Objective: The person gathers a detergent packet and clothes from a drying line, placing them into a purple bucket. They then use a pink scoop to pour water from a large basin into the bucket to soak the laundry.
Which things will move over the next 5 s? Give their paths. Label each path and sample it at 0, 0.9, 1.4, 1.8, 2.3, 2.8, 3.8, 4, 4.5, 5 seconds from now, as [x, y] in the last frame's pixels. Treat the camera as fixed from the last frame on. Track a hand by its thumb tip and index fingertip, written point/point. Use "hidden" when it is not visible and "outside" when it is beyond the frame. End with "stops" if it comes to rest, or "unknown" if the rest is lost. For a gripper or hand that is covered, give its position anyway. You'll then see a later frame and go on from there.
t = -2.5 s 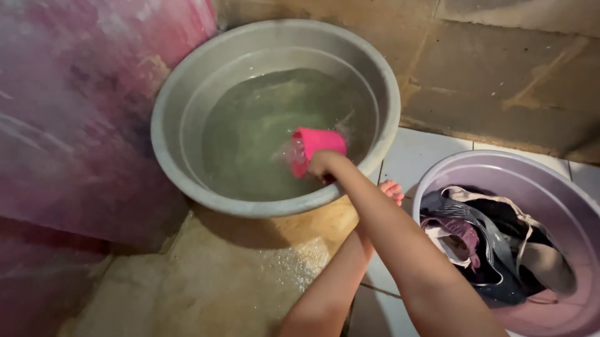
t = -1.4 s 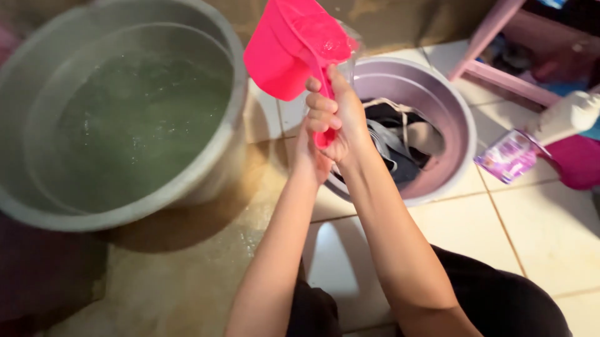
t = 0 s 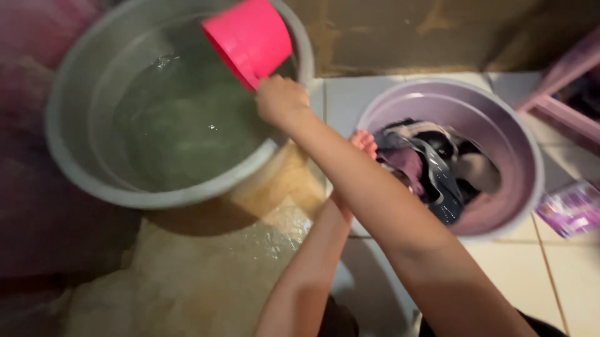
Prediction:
pink plastic water scoop: [248, 39] [226, 96] [341, 66] [457, 128] [466, 178] [448, 104] [215, 111] [204, 74] [338, 64] [456, 140]
left hand: [358, 135]/[363, 129] [351, 135]/[355, 134] [359, 141]/[371, 140] [398, 153]/[403, 155] [402, 182]/[400, 180] [377, 173]/[376, 172] [344, 165]/[340, 171] [345, 163]/[341, 169] [350, 139]/[350, 145] [405, 161]/[408, 172]
right hand: [261, 102]/[267, 96] [237, 110]/[243, 125] [376, 98]/[357, 125] [430, 173]/[438, 180] [429, 227]/[443, 230] [406, 176]/[424, 168] [219, 111]/[228, 118] [216, 101]/[226, 111] [338, 141]/[336, 141] [424, 181]/[432, 184]

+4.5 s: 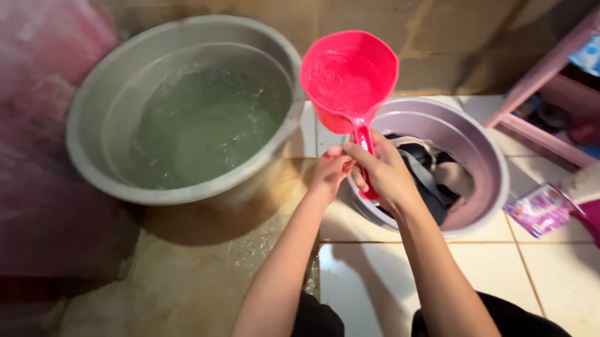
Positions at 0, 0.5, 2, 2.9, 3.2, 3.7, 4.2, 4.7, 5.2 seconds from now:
pink plastic water scoop: [349, 81] [446, 147] [420, 159] [249, 123] [235, 111] [352, 63] [474, 140] [489, 132] [255, 61]
left hand: [352, 150]/[352, 156] [401, 169]/[404, 178] [394, 193]/[399, 192] [308, 150]/[317, 143] [311, 148]/[319, 142] [339, 136]/[342, 135] [397, 159]/[393, 157] [406, 166]/[402, 165] [330, 132]/[336, 130]
right hand: [350, 145]/[348, 145] [420, 184]/[428, 187] [412, 216]/[421, 208] [263, 140]/[267, 135] [245, 118]/[248, 126] [364, 113]/[355, 108] [446, 183]/[457, 173] [467, 192]/[475, 181] [275, 103]/[275, 99]

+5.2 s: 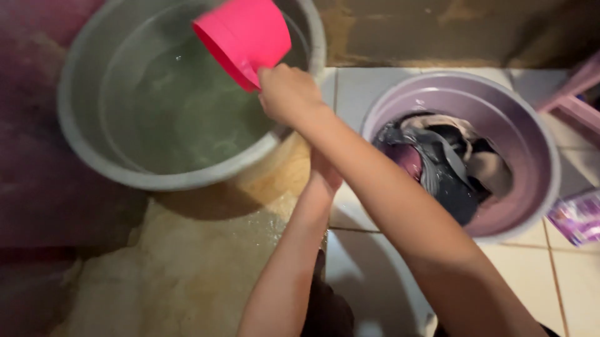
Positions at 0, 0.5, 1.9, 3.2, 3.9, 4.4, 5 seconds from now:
pink plastic water scoop: [244, 39] [244, 129] [494, 157] [242, 63] [214, 109] [325, 63] [509, 148]
left hand: [334, 126]/[342, 124] [321, 145]/[324, 146] [428, 177]/[435, 179] [346, 152]/[352, 151] [327, 142]/[330, 139] [338, 130]/[350, 134] [417, 160]/[420, 162]
right hand: [267, 92]/[269, 86] [248, 143]/[260, 149] [450, 201]/[466, 201] [267, 112]/[268, 108] [228, 120]/[232, 127] [336, 131]/[336, 122] [464, 195]/[480, 192]

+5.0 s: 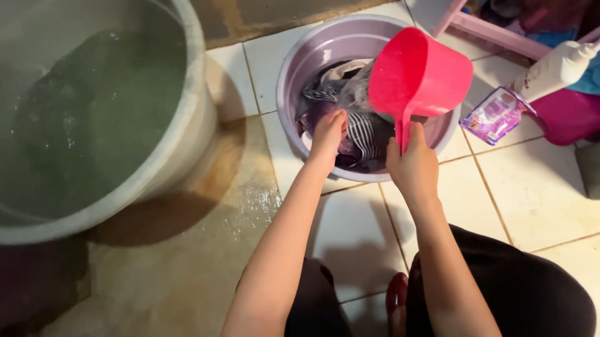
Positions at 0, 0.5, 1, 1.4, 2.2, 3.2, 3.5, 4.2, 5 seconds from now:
pink plastic water scoop: [419, 77] [449, 93] [370, 61] [148, 50] [134, 124] [253, 30] [370, 82] [375, 79] outside
left hand: [343, 114]/[347, 116] [352, 139]/[353, 139] [323, 124]/[320, 121] [256, 116]/[267, 110] [255, 134]/[253, 126] [266, 94]/[268, 91] [323, 104]/[325, 103] [372, 119]/[376, 132] [295, 134]/[266, 114]
right hand: [391, 139]/[405, 130] [414, 159]/[429, 151] [357, 130]/[369, 119] [214, 113]/[215, 121] [151, 127]/[155, 127] [282, 129]/[288, 104] [356, 143]/[369, 121] [356, 155]/[369, 129] outside

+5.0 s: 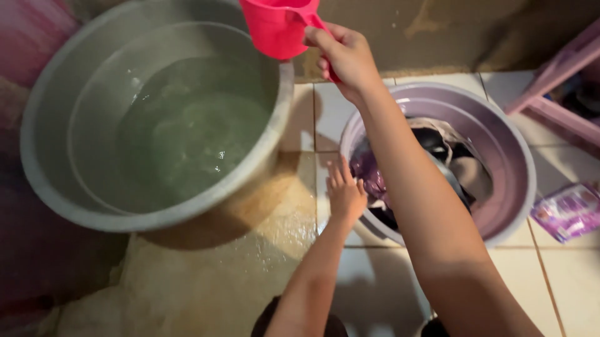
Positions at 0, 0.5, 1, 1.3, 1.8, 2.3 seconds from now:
pink plastic water scoop: [279, 25] outside outside [258, 0] [250, 4] outside
left hand: [361, 180]/[340, 156] [323, 137]/[315, 127] [300, 83]/[284, 64] [299, 84]/[281, 69] [297, 87]/[278, 65] [294, 80]/[275, 61]
right hand: [315, 29]/[308, 28] [271, 13]/[269, 8] [277, 14]/[285, 12] [279, 16]/[289, 11] [291, 6]/[299, 15] [283, 12]/outside

